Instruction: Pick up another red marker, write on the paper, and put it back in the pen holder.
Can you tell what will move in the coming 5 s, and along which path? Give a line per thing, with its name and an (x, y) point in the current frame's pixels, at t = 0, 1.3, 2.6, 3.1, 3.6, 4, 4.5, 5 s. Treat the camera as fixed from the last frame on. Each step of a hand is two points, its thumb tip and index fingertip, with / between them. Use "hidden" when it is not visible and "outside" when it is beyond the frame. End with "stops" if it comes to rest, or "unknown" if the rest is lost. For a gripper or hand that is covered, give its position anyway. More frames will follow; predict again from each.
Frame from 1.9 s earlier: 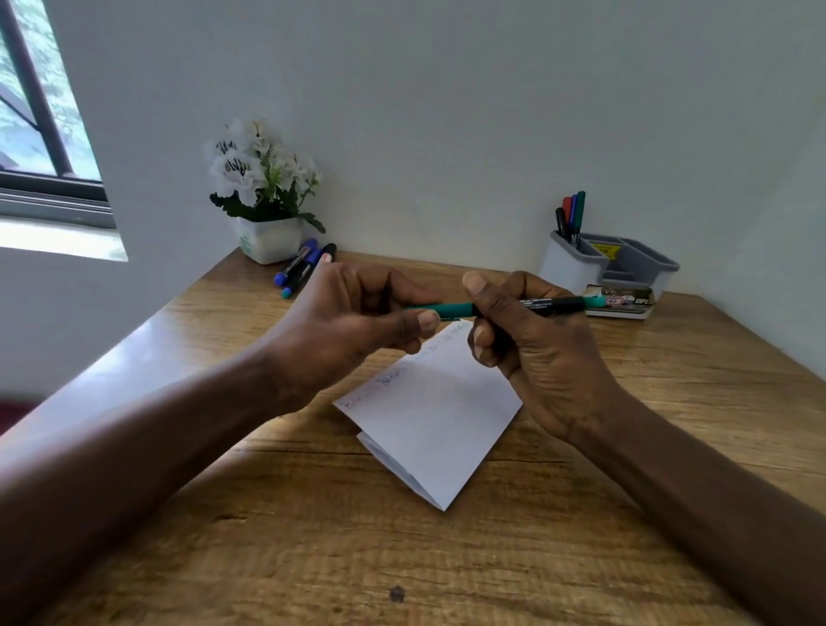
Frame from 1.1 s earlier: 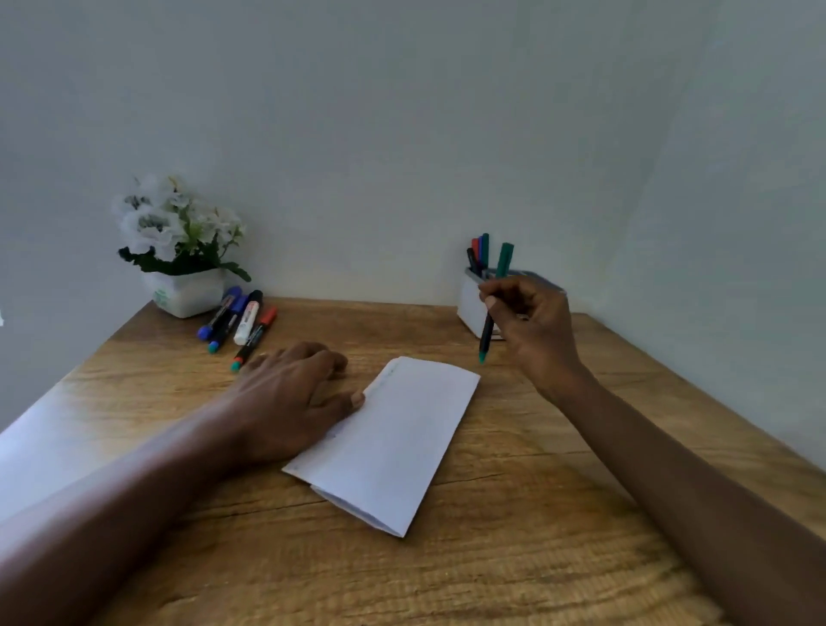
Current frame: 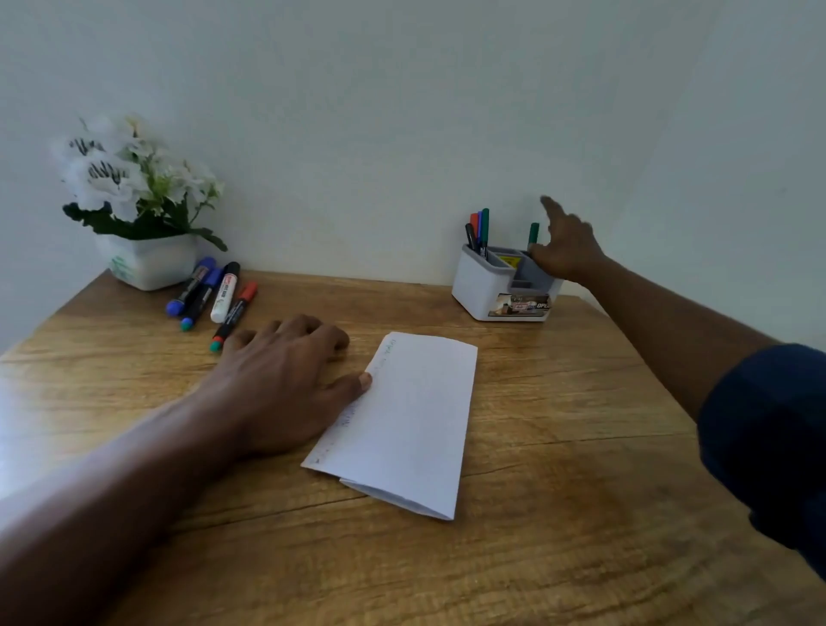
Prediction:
red marker with black barrel: (234, 316) (225, 318) (444, 319) (438, 325) (460, 309) (465, 342) (458, 374) (476, 373)
red marker cap: (248, 293) hidden (378, 334) (388, 347) (362, 334) (322, 349) (314, 357) (314, 357)
folded white paper: (404, 421) (404, 421) (404, 421) (404, 421) (404, 421) (404, 421) (415, 394) (404, 393)
left hand: (371, 372)/(355, 336) (370, 373)/(350, 340) (370, 360)/(375, 309) (373, 355)/(400, 345) (354, 354)/(364, 318) (331, 352)/(322, 337) (353, 389)/(324, 318) (344, 391)/(328, 321)
right hand: (532, 247)/(547, 199) (237, 291)/(215, 279) (403, 309)/(391, 320) (399, 313)/(392, 335) (430, 298)/(416, 310) (398, 342)/(389, 344) (399, 412)/(382, 351) (384, 375)/(372, 389)

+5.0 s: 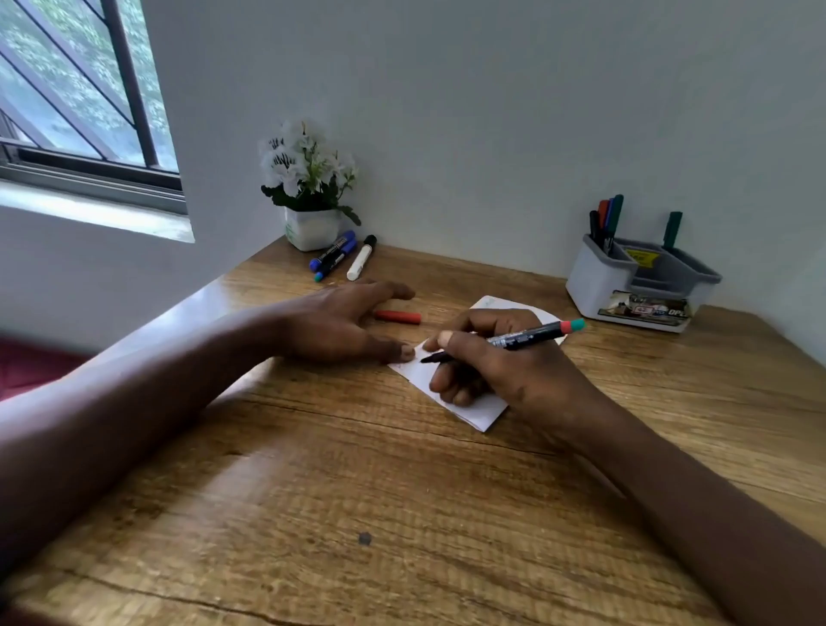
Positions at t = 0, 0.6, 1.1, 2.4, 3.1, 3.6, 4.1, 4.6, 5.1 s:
red marker with black barrel: (506, 342) (472, 326) (468, 328) (473, 324) (480, 323) (482, 322) (482, 322) (525, 309) (529, 311)
red marker cap: (399, 316) (399, 316) (399, 316) (399, 316) (399, 316) (399, 316) (399, 316) (408, 317) (425, 297)
left hand: (412, 347)/(418, 288) (412, 344)/(416, 297) (411, 344)/(415, 300) (411, 343)/(416, 299) (412, 344)/(416, 301) (412, 344)/(416, 301) (412, 344)/(416, 300) (401, 313)/(407, 292) (414, 302)/(427, 293)
right hand: (439, 335)/(427, 346) (417, 354)/(426, 360) (410, 353)/(418, 362) (415, 347)/(426, 357) (419, 341)/(433, 352) (422, 338)/(436, 352) (425, 338)/(438, 348) (465, 310)/(452, 319) (499, 289)/(454, 292)

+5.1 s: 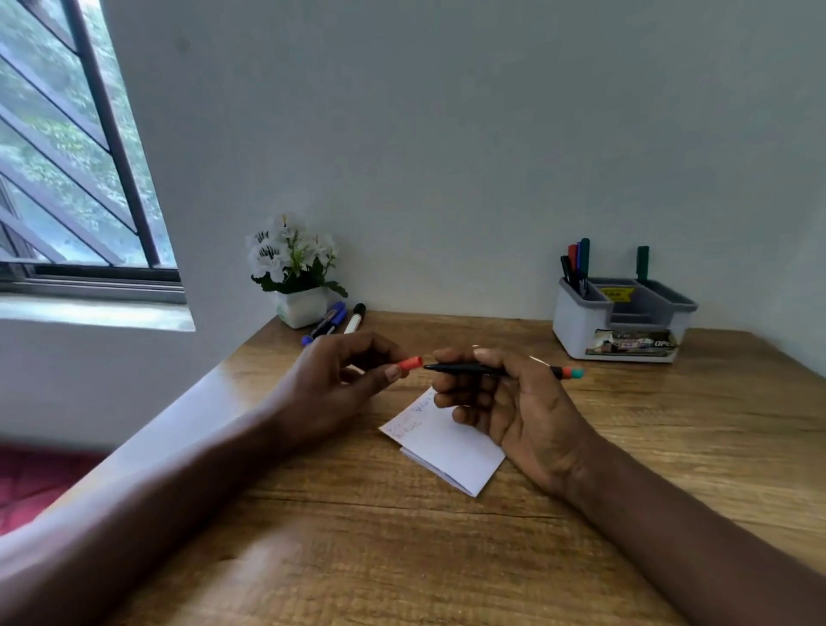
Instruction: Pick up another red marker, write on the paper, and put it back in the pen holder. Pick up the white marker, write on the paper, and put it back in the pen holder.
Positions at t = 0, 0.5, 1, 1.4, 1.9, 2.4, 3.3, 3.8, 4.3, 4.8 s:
red marker with black barrel: (503, 370) (501, 369) (480, 357) (497, 338) (554, 315) (682, 214) (642, 266) (627, 287) stops
red marker cap: (408, 365) (414, 367) (426, 365) (435, 346) (571, 261) (712, 172) (644, 258) (628, 283) stops
black marker cap: (359, 310) (359, 310) (359, 310) (359, 310) (359, 310) (359, 310) (359, 310) (359, 310) (359, 310) (475, 309)
gray pen holder: (622, 320) (622, 320) (622, 320) (622, 320) (622, 320) (622, 320) (622, 320) (603, 320) (564, 318) (564, 318)
left hand: (398, 371)/(409, 360) (405, 373)/(418, 361) (416, 365)/(424, 364) (430, 360)/(441, 353) (419, 398)/(419, 355) (424, 396)/(426, 355) (426, 395)/(429, 360) (422, 395)/(433, 362) (423, 396)/(442, 365) (421, 398)/(440, 367)
right hand: (476, 349)/(433, 358) (470, 355)/(444, 357) (448, 347)/(443, 363) (472, 314)/(460, 331) (565, 297)/(558, 276) (695, 213)/(739, 134) (651, 278)/(663, 223) (526, 300)/(518, 296) (385, 301)/(365, 294) (366, 308)/(362, 295)

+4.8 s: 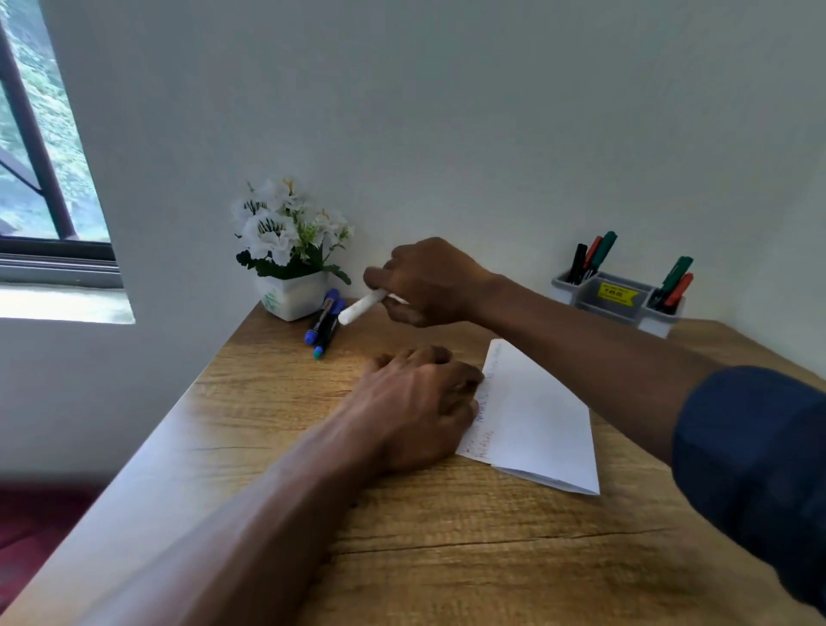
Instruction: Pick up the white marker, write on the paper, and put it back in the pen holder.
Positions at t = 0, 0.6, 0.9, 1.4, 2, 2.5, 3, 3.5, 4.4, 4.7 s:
white marker: (368, 302) (782, 332) (714, 328) (711, 309) (635, 363) (607, 383) (611, 390) (653, 359) (569, 404) (561, 358)
black marker cap: (512, 300) (825, 303) (744, 311) (740, 291) (546, 359) (520, 386) (531, 403) (423, 372) (427, 397) (427, 397)
folded white paper: (532, 417) (542, 427) (543, 439) (553, 436) (609, 468) (609, 468) (609, 468) (609, 468) (540, 437) (531, 437)
left hand: (480, 403)/(486, 365) (472, 403)/(504, 386) (455, 399)/(509, 394) (447, 400)/(514, 392) (518, 384)/(513, 322) (536, 394)/(547, 369) (522, 392)/(539, 390) (443, 387)/(434, 365) (468, 432)/(414, 350) (466, 432)/(413, 355)
right hand: (387, 298)/(378, 283) (678, 326)/(739, 297) (647, 339)/(686, 301) (665, 321)/(694, 279) (607, 321)/(556, 339) (578, 381)/(566, 381) (580, 387)/(584, 390) (668, 302)/(603, 355) (531, 440)/(511, 398) (525, 337)/(498, 347)

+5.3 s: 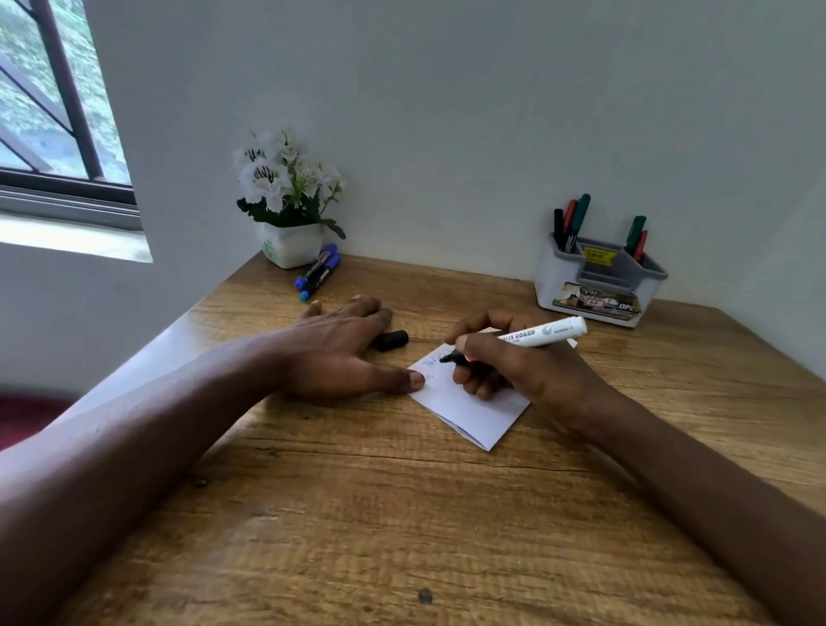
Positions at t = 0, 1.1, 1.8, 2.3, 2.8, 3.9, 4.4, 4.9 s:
white marker: (516, 341) (501, 342) (507, 338) (512, 334) (513, 334) (512, 329) (537, 324) (531, 323)
black marker cap: (391, 341) (391, 341) (391, 341) (391, 341) (391, 341) (391, 341) (394, 336) (422, 316)
left hand: (418, 374)/(396, 311) (420, 376)/(398, 312) (418, 375)/(400, 312) (419, 375)/(399, 311) (418, 376)/(399, 312) (418, 374)/(399, 311) (413, 340)/(412, 323) (421, 327)/(440, 312)
right hand: (456, 340)/(451, 344) (442, 361)/(458, 361) (447, 354)/(465, 357) (453, 348)/(467, 352) (451, 348)/(468, 352) (457, 338)/(469, 345) (481, 321)/(483, 321) (507, 307)/(481, 315)

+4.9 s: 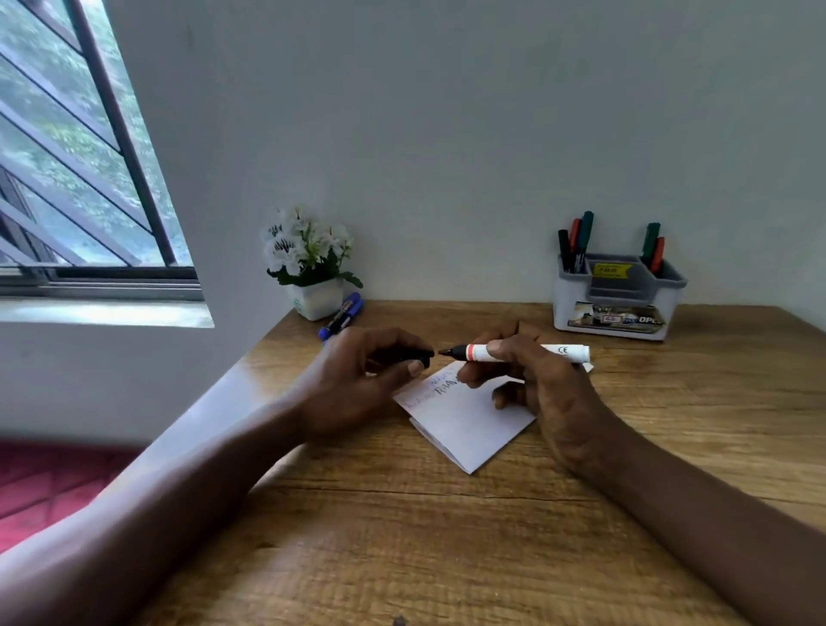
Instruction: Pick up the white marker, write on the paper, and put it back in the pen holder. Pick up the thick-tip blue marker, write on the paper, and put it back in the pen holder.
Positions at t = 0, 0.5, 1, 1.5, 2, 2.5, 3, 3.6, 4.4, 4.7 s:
white marker: (515, 352) (502, 357) (492, 350) (490, 346) (554, 291) (683, 235) (666, 233) (631, 244) (575, 263) (575, 263)
black marker cap: (416, 355) (440, 362) (434, 352) (436, 353) (534, 239) (712, 183) (679, 203) (640, 220) (575, 248) (575, 248)
left hand: (417, 364)/(434, 349) (428, 364)/(449, 352) (420, 350)/(435, 348) (428, 351)/(442, 353) (416, 354)/(424, 334) (433, 378)/(433, 351) (431, 376)/(433, 348) (434, 377)/(434, 350) stops
right hand: (487, 340)/(470, 348) (464, 346)/(468, 357) (471, 338)/(461, 343) (465, 333)/(462, 346) (588, 265)/(544, 259) (688, 238)/(725, 190) (668, 242)/(697, 188) (569, 244)/(555, 228) (348, 303)/(341, 301) (347, 308)/(348, 305)

